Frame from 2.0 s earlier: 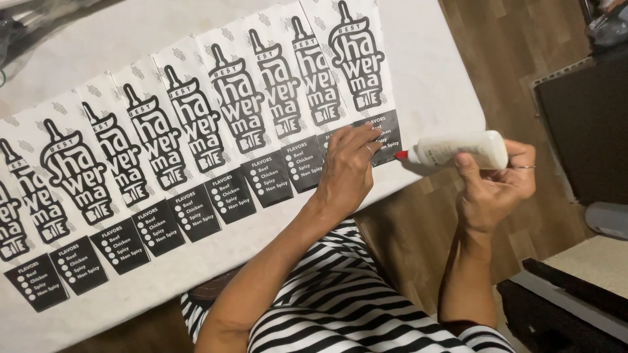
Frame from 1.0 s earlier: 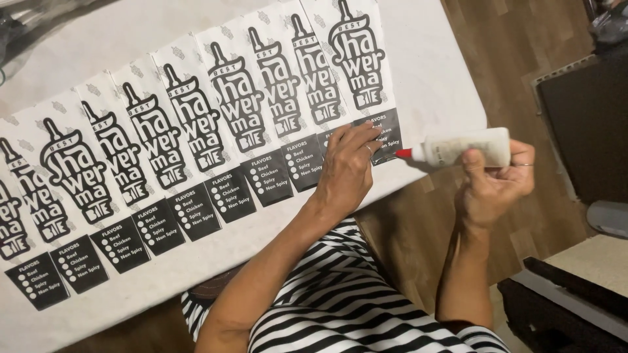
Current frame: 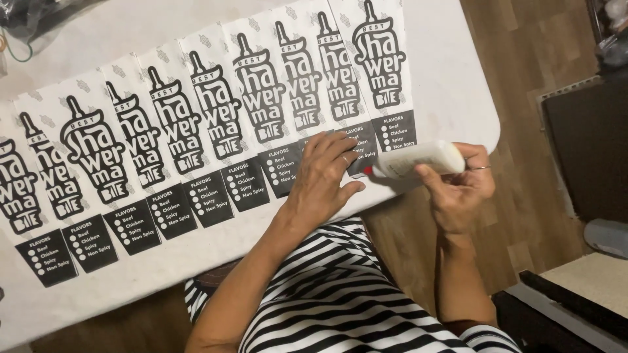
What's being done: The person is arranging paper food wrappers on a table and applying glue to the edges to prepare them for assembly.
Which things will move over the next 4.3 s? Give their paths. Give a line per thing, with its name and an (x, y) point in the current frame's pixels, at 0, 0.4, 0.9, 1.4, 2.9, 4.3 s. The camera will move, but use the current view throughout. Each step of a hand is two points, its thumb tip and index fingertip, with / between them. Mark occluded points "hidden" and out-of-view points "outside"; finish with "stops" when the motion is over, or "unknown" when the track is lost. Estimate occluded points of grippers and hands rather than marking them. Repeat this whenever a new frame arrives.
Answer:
white glue bottle with red nozzle: (420, 160) (437, 158) (409, 160) (445, 156) (449, 155) (376, 167)
left hand: (362, 188)/(356, 157) (362, 175)/(355, 157) (348, 161)/(356, 159) (335, 161)/(349, 149) (319, 168)/(329, 165) (321, 195)/(317, 173)
right hand: (420, 163)/(451, 146) (441, 160)/(472, 145) (415, 160)/(442, 146) (460, 155)/(478, 151) (462, 146)/(478, 145) (378, 171)/(403, 150)

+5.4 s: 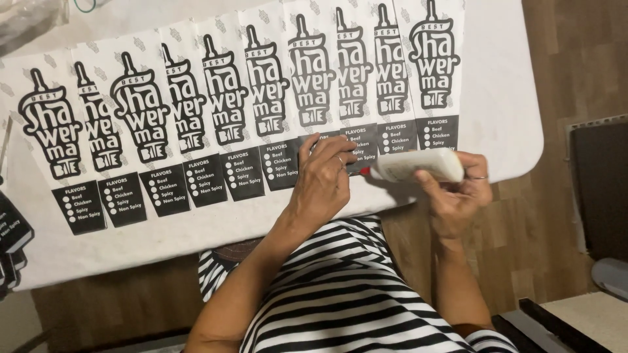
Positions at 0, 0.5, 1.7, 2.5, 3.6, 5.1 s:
white glue bottle with red nozzle: (417, 167) (403, 167) (373, 168) (364, 171) (319, 173) (321, 164)
left hand: (340, 167)/(354, 164) (337, 166)/(353, 165) (319, 192)/(317, 170) (310, 174)/(314, 172) (282, 200)/(278, 174) (240, 191)/(239, 182)
right hand: (420, 167)/(450, 153) (408, 168)/(436, 152) (375, 171)/(401, 151) (366, 174)/(393, 153) (322, 179)/(343, 154) (327, 166)/(349, 144)

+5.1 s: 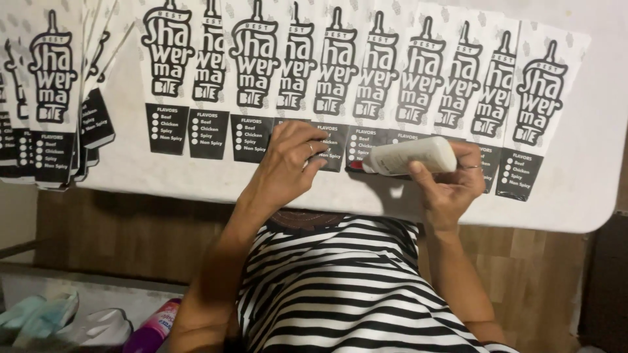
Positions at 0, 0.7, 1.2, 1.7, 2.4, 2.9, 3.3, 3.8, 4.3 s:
white glue bottle with red nozzle: (409, 158) (369, 156) (370, 158) (398, 158) (333, 147) (341, 144) (319, 146) (352, 146) (297, 139)
left hand: (323, 158)/(326, 150) (319, 174)/(323, 151) (317, 164)/(325, 150) (303, 151)/(320, 150) (277, 172)/(282, 149) (278, 163)/(281, 148) (273, 156)/(281, 148) (252, 149)/(265, 146) (239, 150)/(237, 147)
right hand: (416, 161)/(444, 147) (369, 162)/(395, 142) (369, 163)/(398, 143) (401, 159)/(430, 144) (334, 152)/(356, 133) (340, 148)/(364, 128) (320, 151)/(342, 130) (353, 147)/(381, 129) (297, 142)/(321, 120)

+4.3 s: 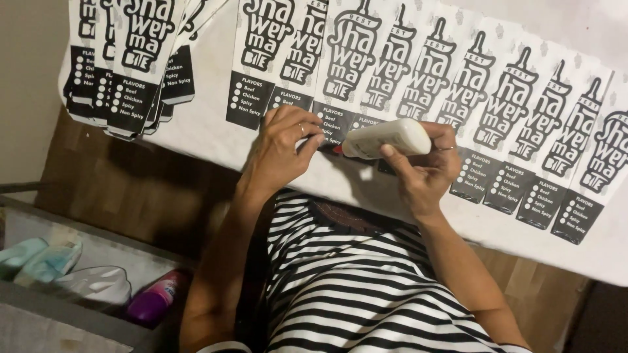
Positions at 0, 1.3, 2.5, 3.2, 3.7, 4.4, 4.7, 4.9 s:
white glue bottle with red nozzle: (386, 140) (373, 140) (342, 118) (362, 116) (339, 118) (340, 118) (328, 119) (308, 112)
left hand: (318, 138)/(318, 135) (314, 148)/(320, 137) (279, 135)/(281, 124) (291, 139)/(287, 139) (280, 144)/(281, 127) (279, 139)/(279, 127) (277, 134)/(280, 126) (269, 131)/(277, 127)
right hand: (386, 144)/(415, 127) (373, 144)/(399, 126) (341, 120)/(366, 101) (362, 116)/(391, 99) (340, 122)/(363, 103) (341, 120)/(359, 100) (330, 123)/(351, 103) (308, 120)/(327, 97)

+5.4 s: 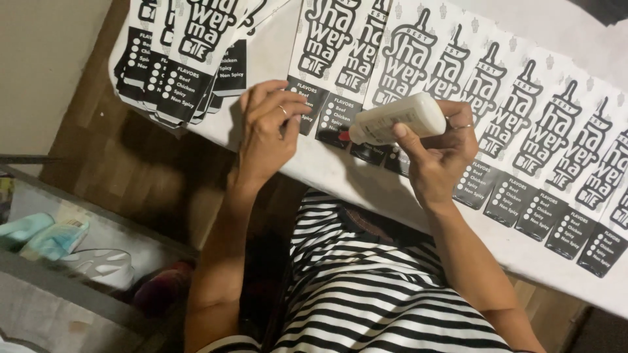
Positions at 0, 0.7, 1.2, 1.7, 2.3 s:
white glue bottle with red nozzle: (395, 121) (313, 100) (349, 107) (328, 106) (320, 101)
left hand: (296, 116)/(308, 115) (276, 139)/(283, 124) (287, 128)/(293, 115) (279, 126)/(292, 115) (262, 117)/(285, 115)
right hand: (397, 122)/(424, 106) (314, 106)/(335, 83) (347, 110)/(371, 91) (327, 110)/(348, 90) (318, 105)/(338, 89)

